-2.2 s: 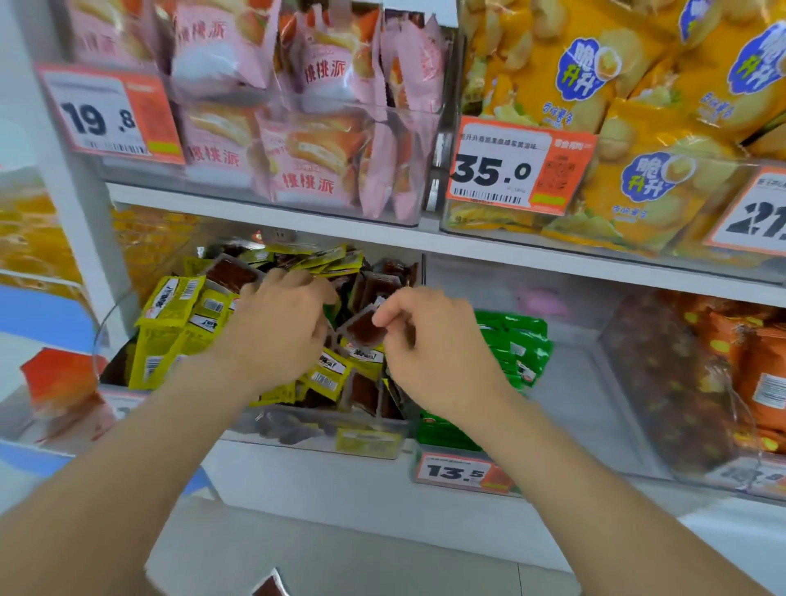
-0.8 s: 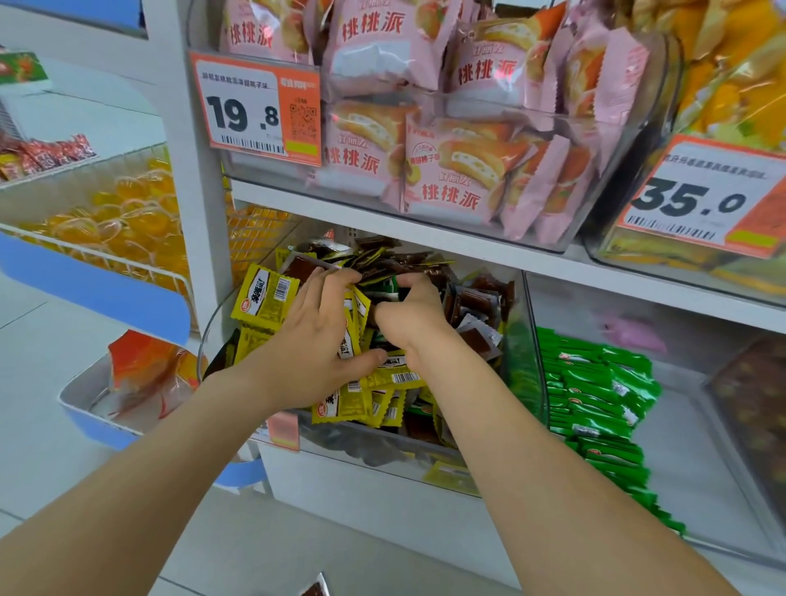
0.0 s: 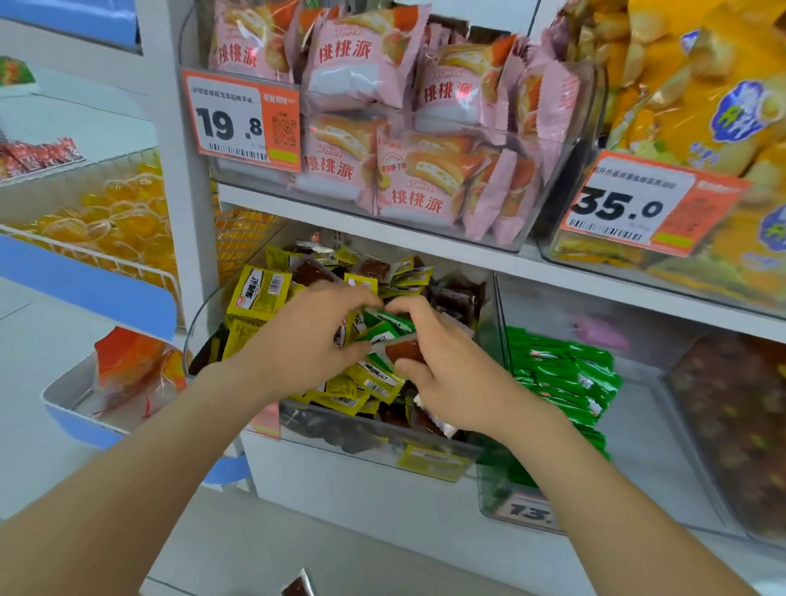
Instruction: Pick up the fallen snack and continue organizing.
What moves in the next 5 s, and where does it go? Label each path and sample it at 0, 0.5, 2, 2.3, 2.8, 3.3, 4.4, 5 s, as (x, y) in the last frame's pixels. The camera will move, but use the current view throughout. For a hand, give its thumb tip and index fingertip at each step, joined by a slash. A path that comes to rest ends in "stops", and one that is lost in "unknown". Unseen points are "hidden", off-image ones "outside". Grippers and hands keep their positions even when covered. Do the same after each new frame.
bunch of green snack packets: (383, 327) (381, 311) (396, 317) (340, 295) (340, 292) (401, 328) (353, 298) (355, 305)
left hand: (374, 348)/(379, 302) (370, 299)/(360, 306) (383, 307)/(402, 295) (335, 306)/(350, 283) (335, 298)/(335, 275) (372, 313)/(386, 303) (348, 301)/(342, 275) (353, 311)/(344, 283)
right hand: (396, 361)/(387, 306) (459, 356)/(429, 339) (406, 319)/(405, 319) (442, 320)/(432, 299) (422, 341)/(408, 331) (412, 346)/(403, 330) (415, 393)/(432, 386) (451, 367)/(425, 330)

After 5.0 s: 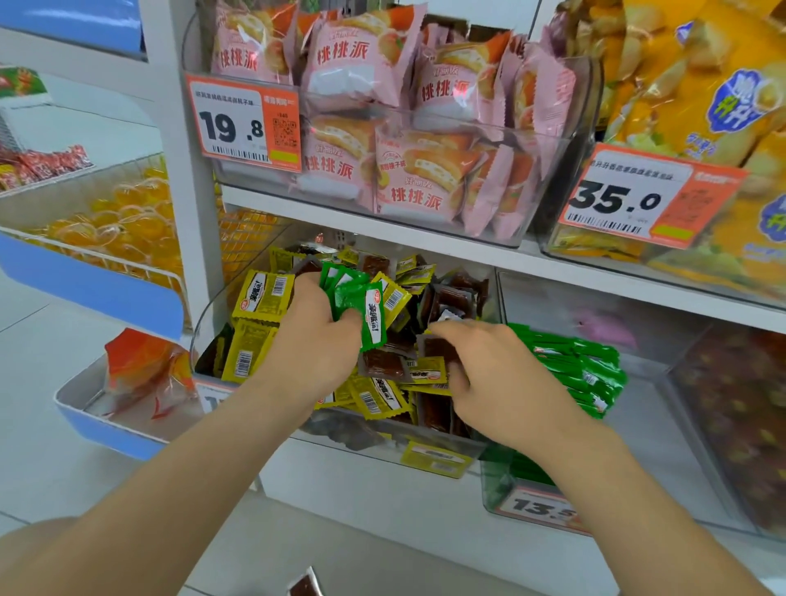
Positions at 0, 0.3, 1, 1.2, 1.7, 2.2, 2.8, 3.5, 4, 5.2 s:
yellow snack packet with clear back and brown filling: (305, 585) (305, 585) (305, 585) (305, 585) (305, 585) (305, 585) (305, 585) (311, 586) outside (383, 528)
bunch of green snack packets: (356, 302) (434, 321) (620, 391) (598, 395) (596, 385) (605, 402) stops
left hand: (354, 309)/(346, 281) (425, 311)/(463, 307) (571, 401)/(566, 403) (577, 409)/(556, 417) (489, 407)/(511, 370) (516, 398)/(526, 387) (414, 570)/(403, 574) outside outside (400, 516)/(397, 562)
right hand: (452, 363)/(427, 327) (431, 341)/(426, 291) (646, 432)/(643, 390) (613, 433)/(610, 394) (612, 409)/(629, 366) (635, 422)/(641, 415) outside outside/(379, 595) outside/(387, 584) (395, 565)/(392, 523)

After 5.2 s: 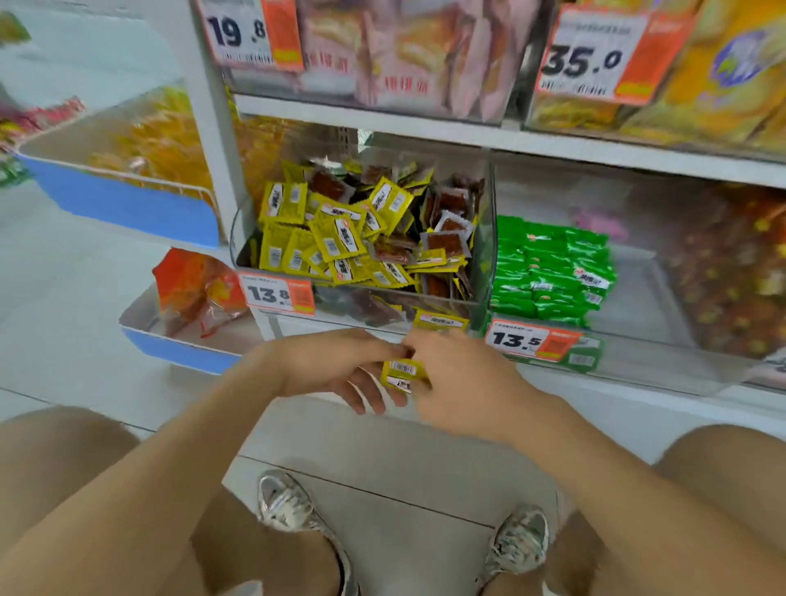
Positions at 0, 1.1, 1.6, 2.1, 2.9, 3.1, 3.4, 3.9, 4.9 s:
yellow snack packet with clear back and brown filling: (400, 375) (375, 179) hidden hidden hidden hidden hidden hidden hidden
bunch of green snack packets: hidden hidden hidden hidden (403, 220) (421, 218) (436, 210) (426, 216) (362, 203)
left hand: (411, 350)/(412, 385) (376, 194)/(366, 159) (385, 208)/(390, 160) (362, 230)/(406, 191) (401, 241)/(400, 225) (408, 246)/(400, 239) (411, 231)/(403, 237) (407, 198)/(401, 206) (348, 182)/(354, 163)
right hand: (410, 382)/(406, 360) (399, 231)/(415, 184) (424, 211)/(402, 190) (415, 215)/(411, 186) (435, 245)/(438, 237) (451, 212)/(445, 217) (461, 207)/(452, 204) (448, 198)/(426, 197) (417, 248)/(416, 222)

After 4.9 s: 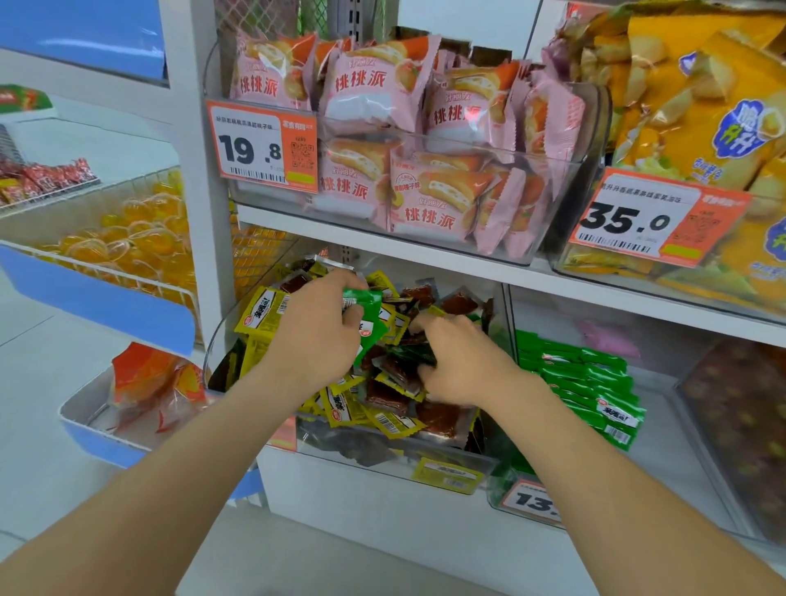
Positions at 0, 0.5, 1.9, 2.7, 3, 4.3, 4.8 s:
bunch of green snack packets: (365, 322) (360, 328) (396, 331) (444, 340) (341, 297) (427, 316) (453, 329)
left hand: (351, 299)/(360, 277) (352, 305)/(349, 285) (389, 356)/(389, 306) (366, 307)/(358, 298) (334, 307)/(329, 253) (377, 303)/(366, 288) (429, 275)/(444, 291)
right hand: (422, 371)/(422, 338) (430, 325)/(425, 311) (438, 334)/(444, 309) (455, 340)/(450, 335) (444, 360)/(450, 339) (432, 320)/(420, 299) (443, 347)/(444, 298)

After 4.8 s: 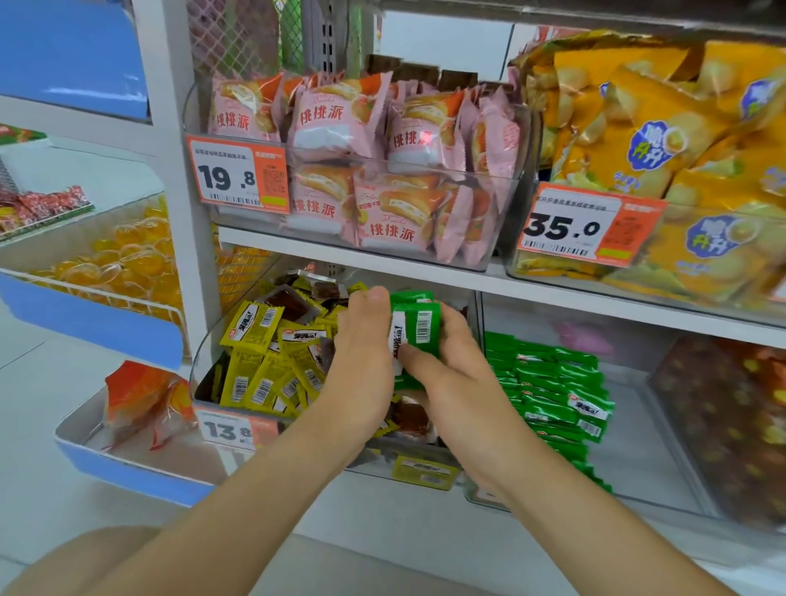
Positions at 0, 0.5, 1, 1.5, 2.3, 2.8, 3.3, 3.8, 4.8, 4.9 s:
bunch of green snack packets: (414, 332) (594, 359) (586, 409) (583, 424) hidden hidden hidden hidden hidden hidden
left hand: (387, 284)/(407, 298) (537, 371)/(537, 344) (596, 456)/(559, 441) (588, 460)/(560, 447) (523, 416)/(498, 403) (376, 375)/(290, 315) (355, 370)/(346, 310) (381, 386)/(362, 339) (361, 350)/(367, 318) (356, 335)/(353, 327)
right hand: (405, 348)/(405, 304) (597, 376)/(596, 342) (606, 444)/(590, 403) (600, 441)/(602, 420) (544, 371)/(510, 361) (410, 428)/(366, 365) (407, 325)/(410, 329) (409, 361)/(400, 304) (440, 374)/(397, 375) (444, 378)/(410, 382)

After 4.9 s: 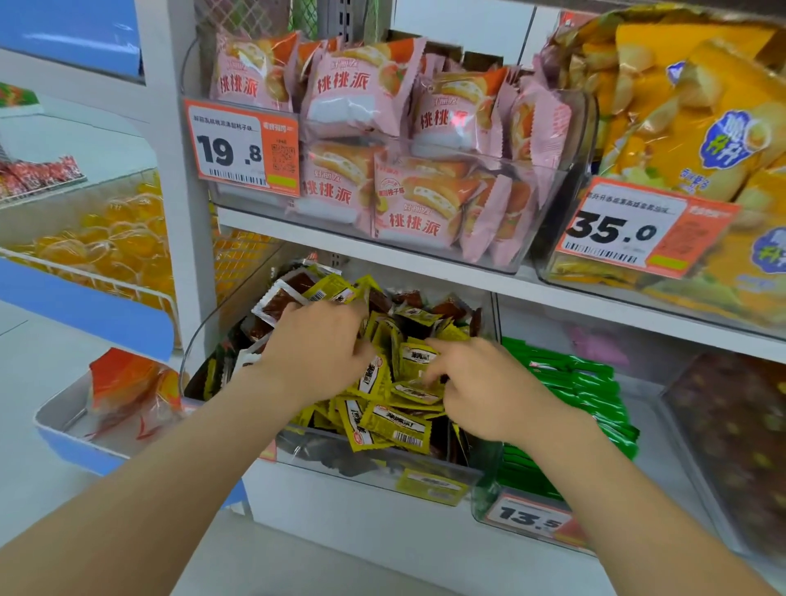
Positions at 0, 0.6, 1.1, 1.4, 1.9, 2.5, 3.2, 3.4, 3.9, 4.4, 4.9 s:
small bunch of green snack packets: hidden hidden hidden hidden hidden hidden (441, 357) (431, 370) (423, 363) (435, 351) (449, 337)
left hand: (365, 335)/(362, 325) (345, 319)/(344, 309) (386, 314)/(377, 322) (377, 322)/(360, 286) (370, 323)/(356, 285) (383, 361)/(388, 317) (393, 374)/(372, 351) (368, 348)/(386, 335) (352, 336)/(360, 288) (383, 362)/(390, 342) (423, 328)/(446, 320)
right hand: (459, 387)/(421, 388) (402, 349)/(399, 327) (415, 324)/(441, 293) (397, 321)/(438, 312) (390, 318)/(405, 293) (401, 367)/(379, 318) (437, 369)/(431, 352) (424, 389)/(430, 381) (429, 370)/(429, 351) (433, 368)/(419, 342) (461, 335)/(458, 327)

